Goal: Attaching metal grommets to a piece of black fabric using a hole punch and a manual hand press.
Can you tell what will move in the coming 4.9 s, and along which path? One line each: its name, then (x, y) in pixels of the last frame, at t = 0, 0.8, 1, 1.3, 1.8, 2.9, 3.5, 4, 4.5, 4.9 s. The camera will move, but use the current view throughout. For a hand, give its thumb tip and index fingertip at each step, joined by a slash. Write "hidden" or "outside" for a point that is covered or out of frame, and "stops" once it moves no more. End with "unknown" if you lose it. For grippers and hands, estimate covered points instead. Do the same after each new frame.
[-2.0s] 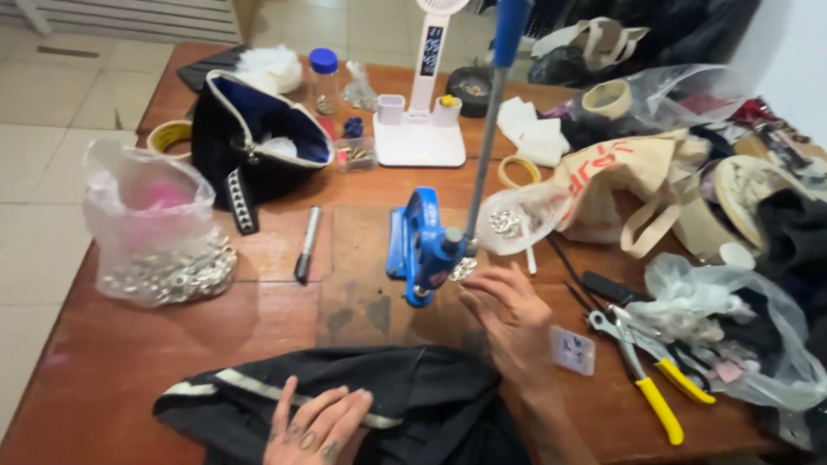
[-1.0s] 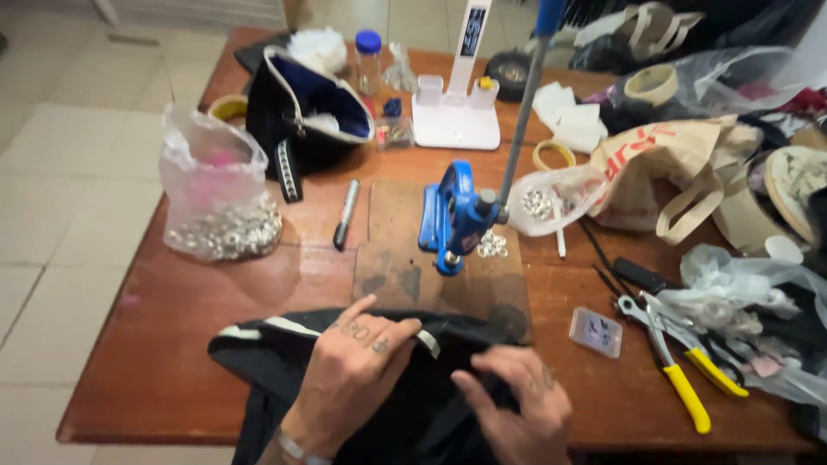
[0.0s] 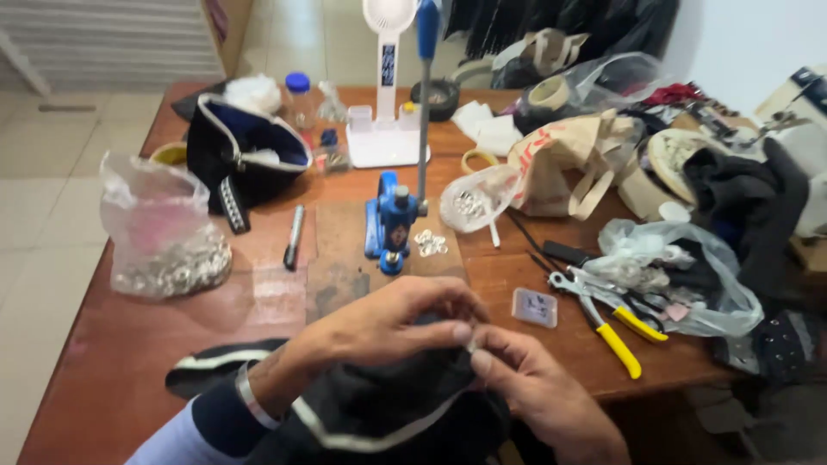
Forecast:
black fabric with white edge: (381, 403) (400, 433) (452, 420) (554, 373) (426, 383) (412, 343) (416, 339) (416, 342) (414, 345) (420, 349)
left hand: (461, 334)/(479, 325) (464, 408)/(472, 419) (528, 379)/(490, 403) (803, 233)/(741, 247) (365, 331)/(380, 328) (368, 263)/(375, 274) (372, 238)/(373, 253) (372, 236)/(371, 255) (371, 231)/(370, 214) (393, 253)/(385, 235)
right hand: (475, 363)/(453, 361) outside/(491, 389) outside/(498, 385) outside/(763, 261) (448, 329)/(451, 337) (408, 261)/(401, 270) (396, 236)/(402, 247) (395, 233)/(396, 242) (393, 226)/(397, 238) (401, 241)/(408, 238)

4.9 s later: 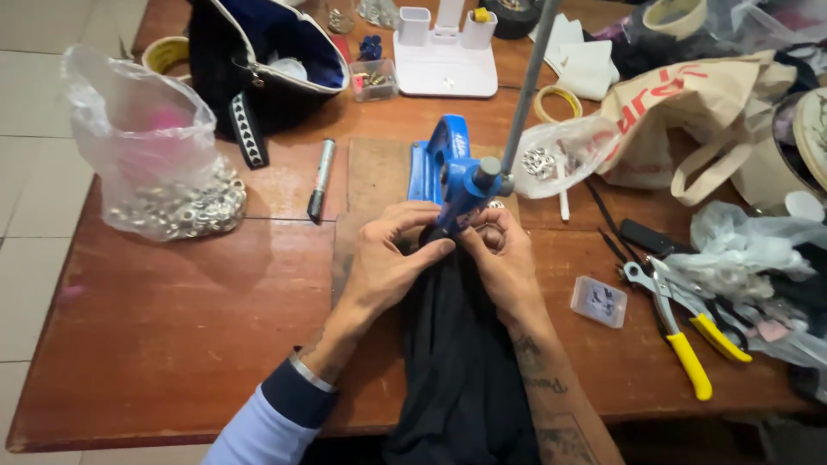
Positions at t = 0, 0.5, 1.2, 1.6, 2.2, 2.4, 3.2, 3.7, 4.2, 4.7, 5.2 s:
black fabric with white edge: (463, 355) (481, 345) (457, 351) (444, 352) (456, 357) (460, 358) (460, 368) (474, 380) (472, 401) (447, 352) (455, 334)
press lever with blue grip: (532, 75) (532, 75) (532, 75) (532, 75) (532, 75) (532, 75) (532, 75) (573, 60) (709, 268) (572, 368) (529, 333)
thin metal washer: hidden (503, 219) (472, 231) hidden hidden hidden hidden hidden hidden hidden hidden
left hand: (453, 248)/(445, 221) (454, 250)/(448, 223) (448, 252)/(443, 226) (446, 258)/(442, 230) (446, 258)/(442, 229) (443, 257)/(441, 229) (438, 270)/(435, 211) outside unknown
right hand: (460, 225)/(468, 220) (507, 227)/(521, 222) (470, 226)/(468, 221) (447, 244)/(446, 236) (442, 251)/(449, 235) (435, 253)/(445, 232) (434, 249)/(448, 233) (448, 260)/(453, 252) (451, 269)/(453, 255) (500, 294)/(478, 251) (449, 273)/(462, 258)

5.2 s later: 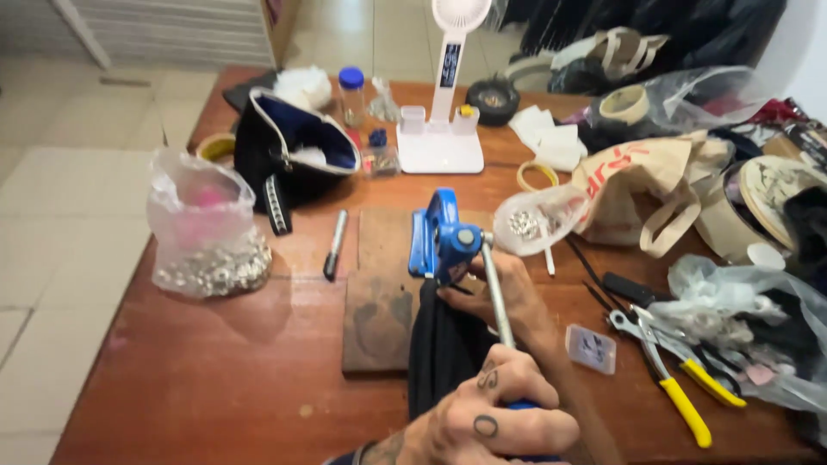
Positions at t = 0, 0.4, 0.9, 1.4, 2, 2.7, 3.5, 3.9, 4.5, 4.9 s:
black fabric with white edge: (452, 351) (455, 359) (450, 345) (474, 398) (481, 409) (475, 396) (507, 456) (503, 461) (449, 409) (449, 402)
press lever with blue grip: (505, 329) (516, 334) (506, 326) (542, 204) (521, 134) (493, 127) stops
silver metal grommet: hidden hidden hidden hidden (452, 286) (450, 291) (431, 422) (414, 447) (382, 342) (383, 340)
left hand: (563, 455)/outside (540, 408)/(566, 399) outside (648, 39)/(659, 63) (526, 38)/(541, 38) (427, 278)/(428, 275) (411, 399)/(413, 432) (386, 438)/(389, 456) (362, 334)/(367, 338) (386, 325)/(381, 302)
right hand: (446, 298)/(456, 285) (447, 298)/(455, 287) (450, 295)/(456, 283) (452, 285)/(446, 267) (464, 297)/(461, 271) (458, 283)/(454, 283) (614, 434)/(607, 426) (617, 424)/(611, 422) (486, 332)/(485, 331) (480, 321)/(484, 319)

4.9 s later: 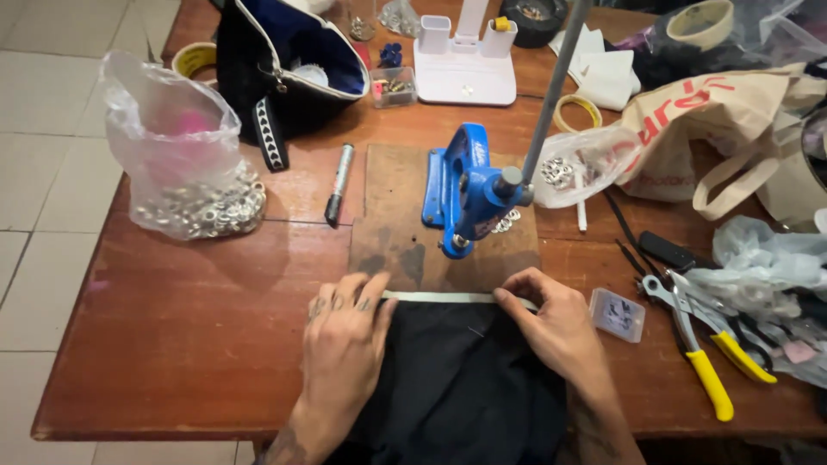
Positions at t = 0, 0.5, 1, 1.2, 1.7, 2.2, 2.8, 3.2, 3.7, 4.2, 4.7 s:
black fabric with white edge: (459, 381) (436, 371) stops
clear plastic bag of grommets: (184, 155) (184, 155) (184, 155) (184, 155) (184, 155) (193, 192) (214, 205) (243, 216) (232, 208) (229, 206) (227, 216)
left hand: (391, 304)/(386, 277) (401, 302)/(402, 280) (385, 303)/(387, 282) (386, 305)/(388, 286) (342, 285)/(343, 265) (214, 255)/(233, 231) (216, 255)/(224, 245) (223, 266)/(229, 253) (215, 248)/(219, 222) (214, 247)/(212, 229) (210, 247)/(217, 248)
right hand: (500, 299)/(505, 294) (581, 209)/(584, 196) (570, 170)/(572, 164) (577, 176)/(572, 163) (580, 192)/(587, 176) (312, 276)/(263, 253) (214, 186)/(221, 201) (234, 202)/(232, 204) (232, 196)/(232, 201) (214, 206)/(223, 210) (229, 219)/(229, 222)

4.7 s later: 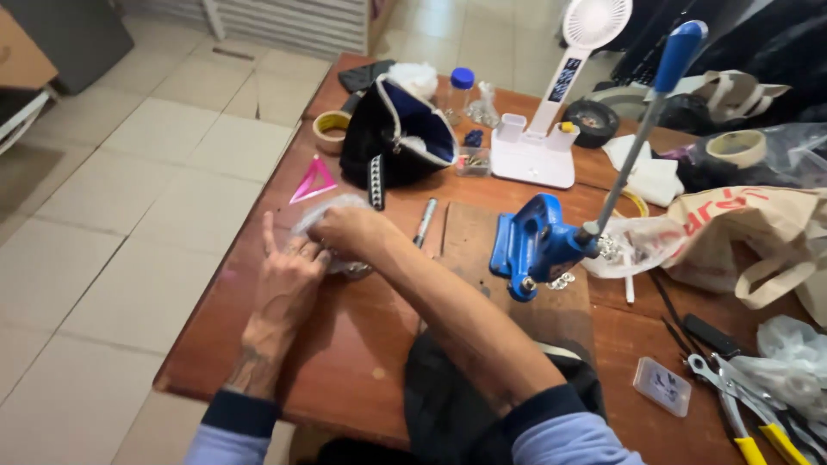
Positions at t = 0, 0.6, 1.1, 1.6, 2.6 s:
clear plastic bag of grommets: (331, 236) (339, 242) (345, 224) stops
silver metal grommet: hidden (331, 220) hidden hidden (618, 306)
left hand: (325, 255)/(329, 257) (328, 252)/(339, 250) (322, 293)/(337, 268) (373, 349)/(383, 327) (434, 337)/(439, 321)
right hand: (328, 240)/(327, 243) (332, 234)/(328, 227) (432, 325)/(424, 316) (634, 334)/(627, 319) (617, 317)/(617, 311)

